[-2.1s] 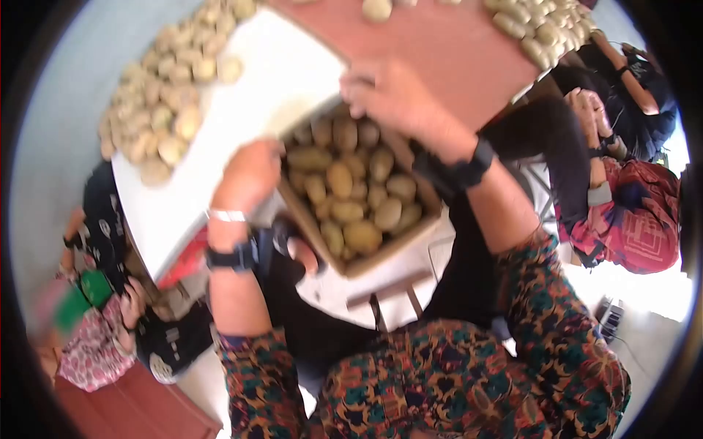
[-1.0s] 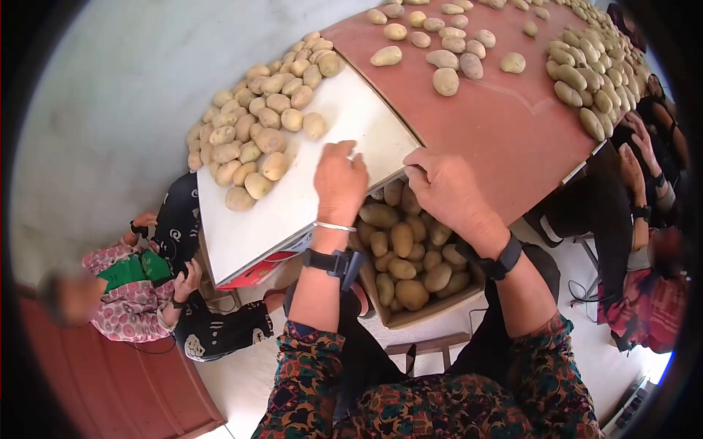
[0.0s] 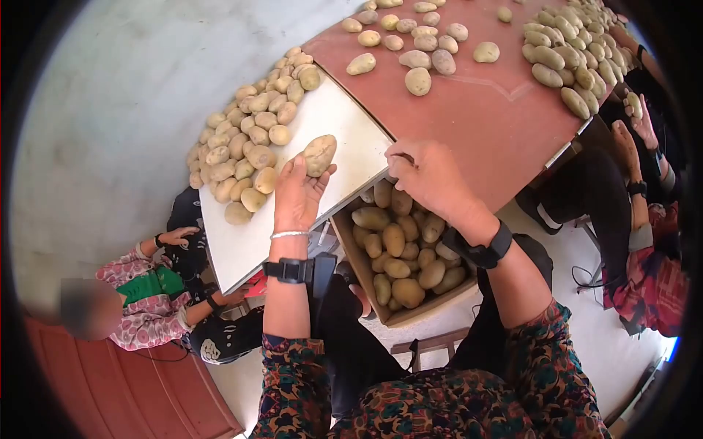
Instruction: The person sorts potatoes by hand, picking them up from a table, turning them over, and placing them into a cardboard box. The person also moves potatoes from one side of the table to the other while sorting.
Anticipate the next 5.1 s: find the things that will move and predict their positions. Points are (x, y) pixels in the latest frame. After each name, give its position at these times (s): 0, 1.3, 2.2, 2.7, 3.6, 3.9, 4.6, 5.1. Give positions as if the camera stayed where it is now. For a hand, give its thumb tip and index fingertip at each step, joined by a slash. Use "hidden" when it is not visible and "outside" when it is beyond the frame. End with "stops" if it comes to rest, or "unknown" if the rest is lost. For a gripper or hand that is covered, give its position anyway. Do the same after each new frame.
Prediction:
oblong tan potato: (319, 155) (387, 217) hidden hidden hidden hidden hidden hidden
pale oval potato: (417, 81) (417, 81) (417, 81) (417, 81) (404, 89) (398, 103) (434, 250) (440, 269)
left hand: (299, 155)/(312, 151) (376, 201)/(380, 212) (372, 206)/(369, 200) (365, 207)/(361, 199) (345, 212)/(341, 204) (346, 207)/(344, 198) (323, 205)/(321, 195) (307, 209)/(303, 199)
right hand: (395, 160)/(393, 159) (399, 153)/(398, 160) (465, 103)/(464, 97) (405, 132)/(409, 120) (393, 89)/(400, 68) (399, 83)/(389, 90) (428, 257)/(432, 240) (443, 259)/(447, 252)

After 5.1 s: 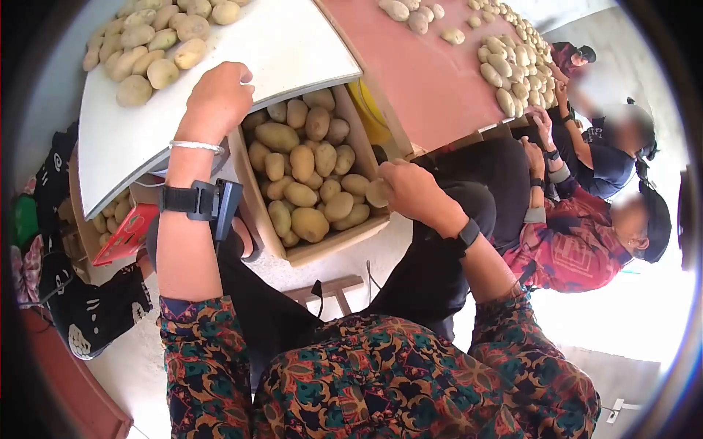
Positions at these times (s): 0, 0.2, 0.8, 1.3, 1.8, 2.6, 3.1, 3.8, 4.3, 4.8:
pale oval potato: (379, 192) (365, 205) stops
left hand: (244, 88)/(239, 79) (246, 87)/(242, 84) (305, 98)/(301, 96) (315, 95)/(315, 92) (340, 81)/(338, 77) (344, 62)/(341, 71) (352, 57)/(342, 68) (247, 24)/(245, 14) (240, 16)/outside (287, 57)/(264, 35)
right hand: (385, 182)/(387, 176) (387, 167)/(387, 165) (349, 17)/(328, 32) (337, 52)/(329, 63) (354, 52)/(352, 63) (378, 57)/(370, 63) (398, 51)/(394, 58) (384, 46)/(368, 52) (383, 47)/(368, 52) (388, 42)/(376, 48)

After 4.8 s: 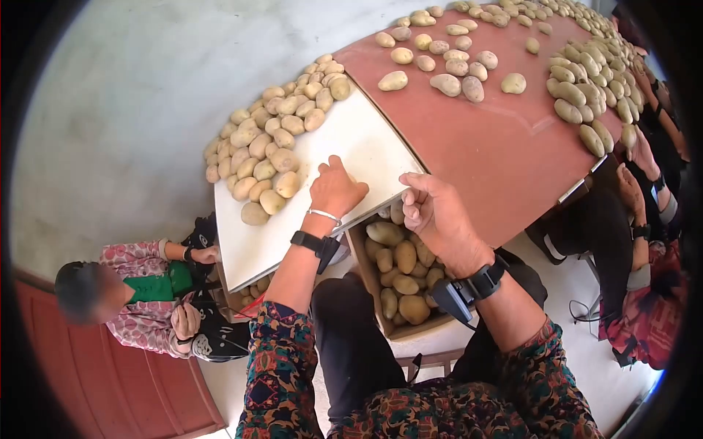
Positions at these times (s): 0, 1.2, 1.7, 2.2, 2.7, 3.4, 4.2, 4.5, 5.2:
light yellow oval potato: hidden (403, 218) (415, 207) (413, 219) (440, 184) (444, 176) (398, 231) (380, 276) hidden
large tan potato: (285, 160) (299, 162) (320, 166) (359, 203) (374, 251) (434, 273) stops
yellowish potato: (287, 184) hidden hidden (345, 248) (361, 279) (375, 277) hidden hidden hidden
left hand: (359, 187)/(336, 168) (311, 168)/(283, 152) (335, 170)/(307, 161) (328, 182)/(369, 196) (366, 236)/(376, 250) (372, 259)/(382, 267) (370, 231)/(393, 238) (384, 259)/(388, 262) (386, 257)/(391, 259)
right hand: (413, 176)/(407, 184) (403, 191)/(391, 203) (420, 181)/(407, 193) (404, 188)/(397, 197) (430, 172)/(421, 184) (446, 151)/(432, 173) (375, 211)/(389, 226) (379, 224)/(393, 223) (401, 189)/(403, 189)

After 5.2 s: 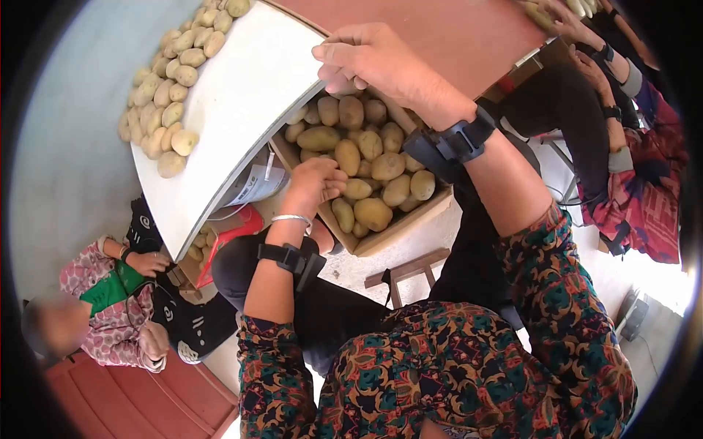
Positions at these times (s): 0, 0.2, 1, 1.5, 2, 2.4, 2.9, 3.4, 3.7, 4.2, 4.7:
left hand: (324, 160)/(331, 162) (352, 195)/(351, 182) (416, 300)/(416, 294) (419, 291)/(412, 291) (420, 288)/(416, 284) (422, 286)/(420, 281) (416, 266)/(414, 258) (322, 190)/(316, 173) (331, 176)/(328, 159) (323, 160)/(321, 138) (317, 162)/(314, 142)
right hand: (317, 57)/(321, 63) (332, 34)/(330, 47) (372, 11)/(358, 26) (378, 11)/(369, 23) (381, 10)/(369, 20) (366, 10)/(355, 23) (355, 18)/(345, 32) (309, 72)/(313, 88) (332, 119)/(339, 126) (396, 165)/(396, 158) (392, 180)/(394, 167)

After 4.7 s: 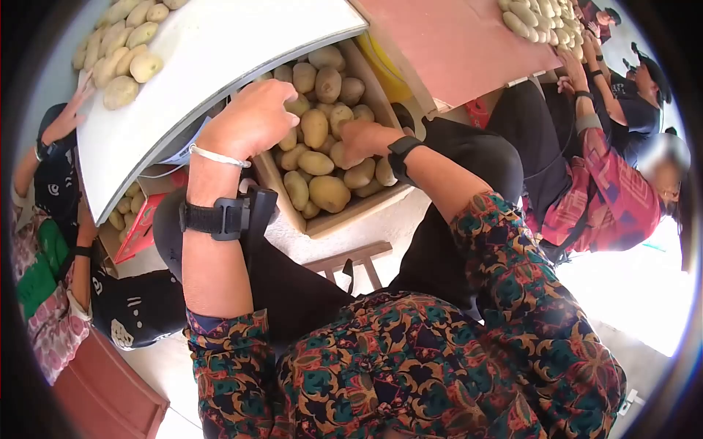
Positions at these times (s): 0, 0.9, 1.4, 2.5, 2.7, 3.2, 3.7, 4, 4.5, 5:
large tan potato: (344, 154) (340, 47) (348, 44) (280, 65) (264, 73) (338, 76) (341, 13) outside outside outside
left hand: (290, 118)/(289, 98) (345, 81)/(333, 26) (360, 71)/(333, 29) (260, 37)/(302, 50) (241, 52)/(276, 54) (313, 58)/(334, 80) (227, 52)/(252, 56) (225, 56)/(248, 54) (223, 56)/(237, 51) (198, 61)/(216, 56)
right hand: (351, 160)/(354, 148) (371, 34)/(345, 35) (383, 47)/(349, 28) (367, 52)/(347, 57) (360, 66)/(346, 68) (339, 81)/(341, 61) (332, 29)/(357, 3) (318, 16)/outside (350, 7)/outside (377, 162)/(380, 152)

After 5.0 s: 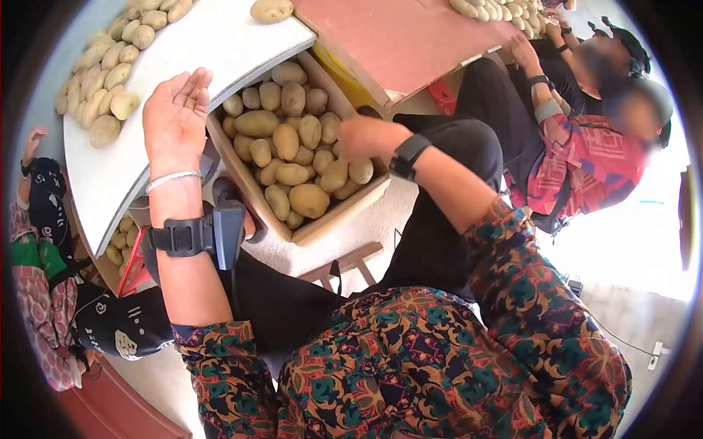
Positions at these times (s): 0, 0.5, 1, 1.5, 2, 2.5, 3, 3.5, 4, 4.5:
pale oval potato: (360, 169) (348, 129) (330, 72) (286, 29) (262, 3) stops
left hand: (175, 78)/(190, 74) (182, 76)/(198, 72) (179, 77)/(197, 72) (181, 73)/(197, 69) (179, 68)/(192, 66) (195, 61)/(206, 62) (191, 70)/(201, 69) (170, 76)/(188, 71) (173, 78)/(189, 73) (184, 68)/(198, 68)
right hand: (347, 156)/(349, 147) (357, 173)/(355, 167) (338, 58)/(327, 63) (282, 16)/(282, 23) outside/(263, 3) (286, 22)/(293, 29) (332, 151)/(335, 140) (328, 133)/(326, 121) (271, 152)/(290, 126) (286, 149)/(299, 121)

